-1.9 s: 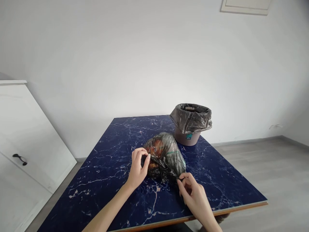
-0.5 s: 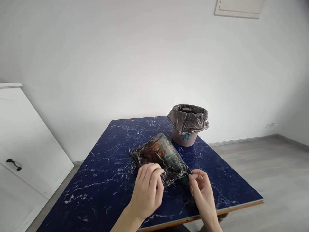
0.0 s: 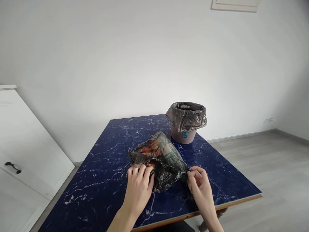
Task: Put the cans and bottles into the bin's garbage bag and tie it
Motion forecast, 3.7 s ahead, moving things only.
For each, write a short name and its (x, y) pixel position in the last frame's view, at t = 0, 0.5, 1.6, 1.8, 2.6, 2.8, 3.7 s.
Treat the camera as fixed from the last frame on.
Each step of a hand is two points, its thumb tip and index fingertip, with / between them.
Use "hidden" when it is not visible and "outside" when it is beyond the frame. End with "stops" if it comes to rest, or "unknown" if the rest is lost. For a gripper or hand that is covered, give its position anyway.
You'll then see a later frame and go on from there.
loose black garbage bag: (160, 160) (160, 161) (148, 171) (144, 171) (147, 166) (147, 164) (145, 164)
left hand: (151, 174)/(154, 170) (151, 170)/(154, 162) (119, 176)/(119, 187) (112, 173)/(114, 174) (143, 186)/(151, 172) (143, 184)/(151, 171) (153, 179)/(156, 176)
right hand: (190, 172)/(191, 170) (189, 171)/(191, 170) (190, 171)/(191, 170) (189, 172)/(190, 170) (180, 174)/(177, 178) (180, 174)/(177, 178) (176, 180)/(170, 182)

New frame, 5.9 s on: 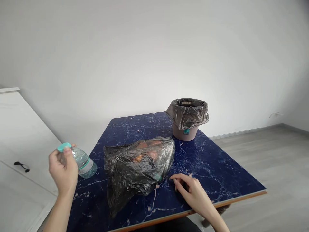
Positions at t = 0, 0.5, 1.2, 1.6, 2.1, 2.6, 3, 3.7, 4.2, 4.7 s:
loose black garbage bag: (138, 169) (138, 169) (140, 165) stops
plastic bottle with teal cap: (81, 162) (85, 157) stops
left hand: (70, 148)/(65, 146) (79, 165)/(61, 161) (130, 178)/(136, 162) (140, 167)/(140, 150) (142, 162)/(132, 143) unknown

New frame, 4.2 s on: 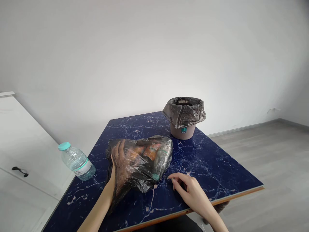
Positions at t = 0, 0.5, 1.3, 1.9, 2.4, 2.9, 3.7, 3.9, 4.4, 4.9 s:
loose black garbage bag: (139, 165) (138, 165) (134, 174) (129, 182) (129, 184) (143, 179) (155, 176) (156, 176) (157, 174) (159, 171)
orange soda can: (135, 153) (134, 154) hidden hidden (72, 187) (88, 176) (104, 163) stops
right hand: (173, 179)/(167, 178) (172, 179)/(167, 178) (173, 179)/(167, 178) (170, 167)/(166, 158) (138, 159)/(135, 157) (152, 159)/(151, 155) (170, 149)/(168, 145) (181, 145)/(179, 140) (191, 153)/(190, 145) (191, 154)/(190, 146)

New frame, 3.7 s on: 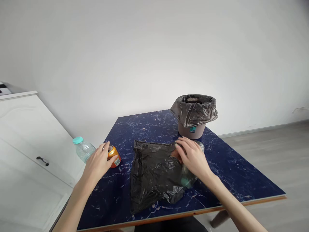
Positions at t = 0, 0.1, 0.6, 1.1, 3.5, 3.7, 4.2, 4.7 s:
orange soda can: (156, 151) (156, 151) (156, 151) (156, 151) hidden hidden (171, 154) (160, 155)
left hand: (116, 153)/(110, 142) (116, 153)/(111, 142) (138, 176)/(147, 170) (146, 165)/(146, 167) (175, 160)/(176, 145) (169, 162)/(169, 142) (169, 159)/(168, 146) (159, 165)/(158, 147)
right hand: (177, 147)/(175, 143) (189, 143)/(187, 138) (200, 152)/(199, 144) (200, 154)/(199, 145) (194, 158)/(188, 151) stops

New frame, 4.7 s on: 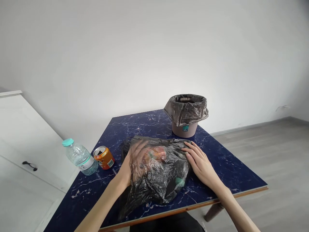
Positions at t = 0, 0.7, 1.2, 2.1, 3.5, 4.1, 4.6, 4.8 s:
orange soda can: (153, 155) (99, 132) (102, 142) (97, 149) (95, 146) stops
left hand: (152, 165)/(152, 147) (98, 137)/(89, 126) (102, 141)/(101, 134) (108, 143)/(102, 138) (147, 170)/(154, 169) (177, 175)/(176, 159) (179, 184)/(174, 160) unknown
right hand: (187, 156)/(181, 150) (189, 155)/(185, 148) (189, 155)/(184, 148) (189, 156)/(184, 149) (189, 155)/(183, 149) (188, 156)/(183, 147) (197, 150)/(198, 147) (194, 151)/(196, 146)

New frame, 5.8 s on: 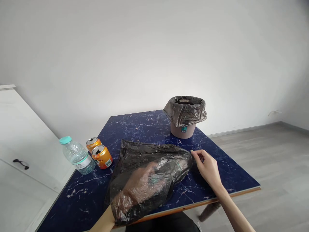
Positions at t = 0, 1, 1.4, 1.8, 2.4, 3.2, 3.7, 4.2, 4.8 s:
loose black garbage bag: (149, 177) (163, 174) (165, 165) (164, 164) (163, 165) (164, 164) (162, 175) (165, 194) (159, 187)
plastic bottle with teal cap: (168, 171) (161, 174) (113, 155) (110, 132) (109, 138) stops
left hand: (163, 183)/(160, 166) (147, 174)/(149, 165) (92, 148)/(91, 144) (102, 119)/(97, 117) (109, 124)/(102, 122) (140, 168)/(129, 164) (126, 189)/(118, 193) (112, 216)/(115, 189) (148, 176)/(148, 158)
right hand: (192, 151)/(193, 156) (203, 148)/(201, 155) (214, 145)/(212, 154) (210, 146)/(209, 154) (208, 146)/(206, 154) (210, 155)/(208, 156) (204, 173)/(206, 175) (214, 192)/(213, 162) (195, 174)/(193, 156)

